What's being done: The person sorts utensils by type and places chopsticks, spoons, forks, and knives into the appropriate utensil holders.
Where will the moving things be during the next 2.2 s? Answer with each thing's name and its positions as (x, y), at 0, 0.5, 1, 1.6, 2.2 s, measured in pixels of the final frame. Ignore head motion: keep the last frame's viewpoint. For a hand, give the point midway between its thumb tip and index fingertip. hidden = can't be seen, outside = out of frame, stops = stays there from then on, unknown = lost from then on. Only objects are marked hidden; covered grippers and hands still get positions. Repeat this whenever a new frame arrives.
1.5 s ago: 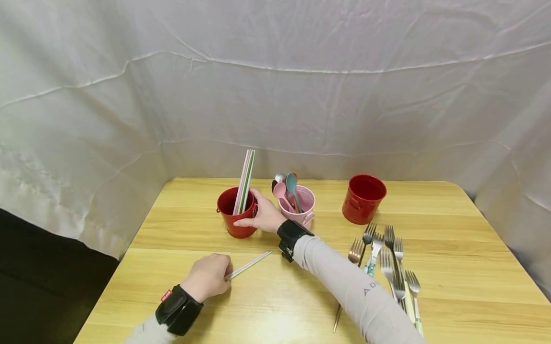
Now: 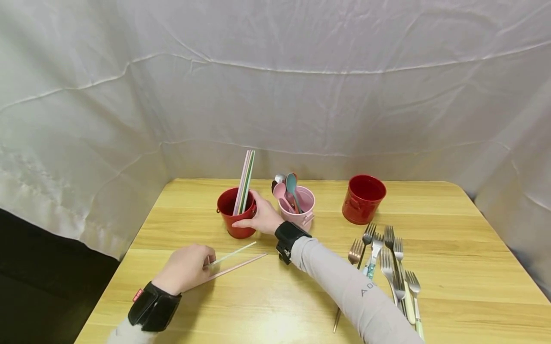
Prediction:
pale green chopstick: (212, 264) (207, 245) (209, 209) (211, 162) (232, 184)
left hand: (213, 268) (207, 251) (213, 213) (218, 170) (231, 179)

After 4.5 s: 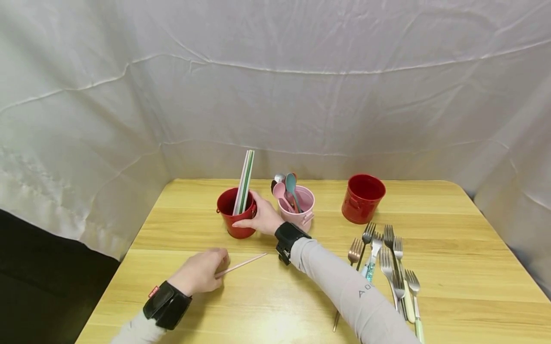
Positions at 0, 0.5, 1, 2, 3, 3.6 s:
pink chopstick: (220, 274) (220, 274) (219, 276) hidden (218, 187) (224, 166)

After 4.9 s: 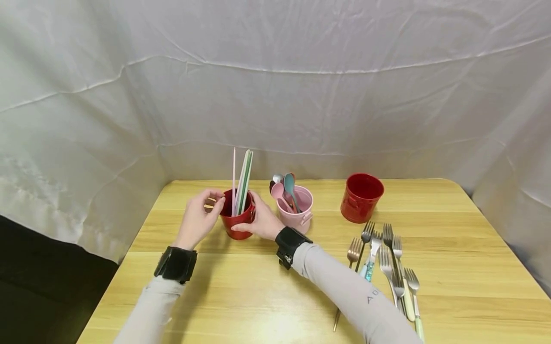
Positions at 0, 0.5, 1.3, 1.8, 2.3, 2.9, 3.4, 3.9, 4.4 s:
red metal bucket: (362, 198) (362, 198) (362, 198) (362, 198) (363, 197) (363, 198) (356, 206) (354, 210) (354, 210)
left hand: (225, 198) (240, 210) (313, 237) (344, 229) (361, 193) (365, 185) (360, 196) (358, 201) (357, 201)
right hand: (240, 208) (253, 217) (333, 238) (388, 247) (410, 260) (413, 270) (407, 284) (407, 283) (412, 273)

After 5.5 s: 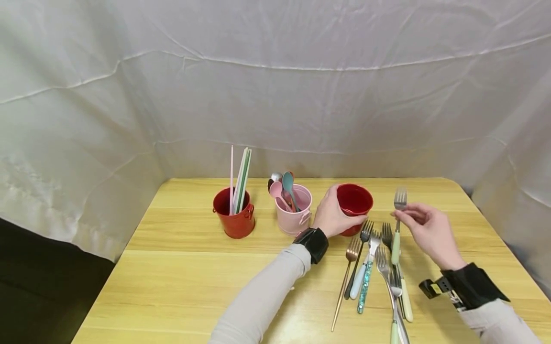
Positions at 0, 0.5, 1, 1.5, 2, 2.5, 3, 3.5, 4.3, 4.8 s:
green-handled fork: (398, 227) (394, 175) (367, 175) (347, 191) stops
cream-handled fork: (402, 278) (402, 278) (402, 278) (402, 278) (402, 278) (402, 278) (402, 278) (413, 282) (416, 269) (410, 243)
right hand: (398, 212) (396, 165) (371, 166) (365, 182) (389, 212) (405, 253) (405, 270) (410, 268) (412, 259) (406, 232)

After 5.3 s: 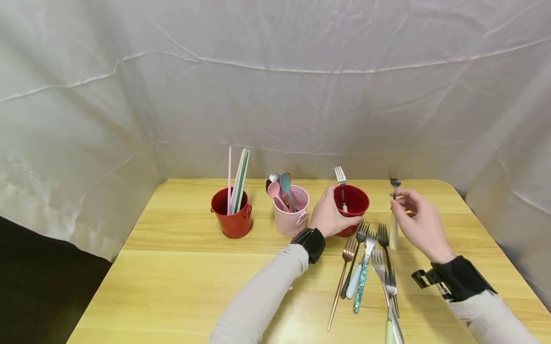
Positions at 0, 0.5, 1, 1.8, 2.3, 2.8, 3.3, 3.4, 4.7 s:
cream-handled fork: (394, 205) (385, 172) (367, 168) (344, 194) stops
long black fork: (389, 266) (389, 266) (389, 266) (389, 266) (389, 266) (389, 266) (391, 266) (391, 266) (403, 259)
right hand: (395, 198) (387, 166) (370, 159) (376, 190) (389, 235) (393, 266) (390, 263) (389, 261) (396, 249)

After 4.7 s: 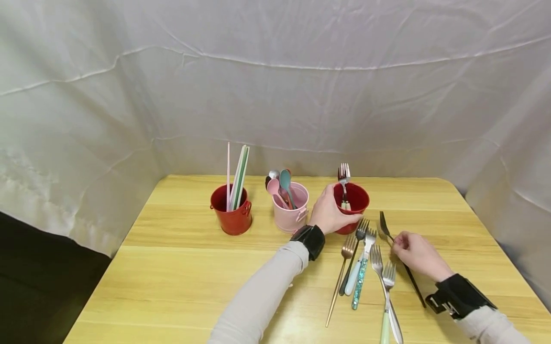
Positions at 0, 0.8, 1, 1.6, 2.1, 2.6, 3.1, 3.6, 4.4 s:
long black fork: (402, 257) (394, 216) (392, 197) (382, 154) (366, 166) (348, 184) stops
right hand: (395, 248) (391, 207) (390, 189) (381, 152) (367, 160) (365, 175) (381, 208) (390, 259) (390, 301)

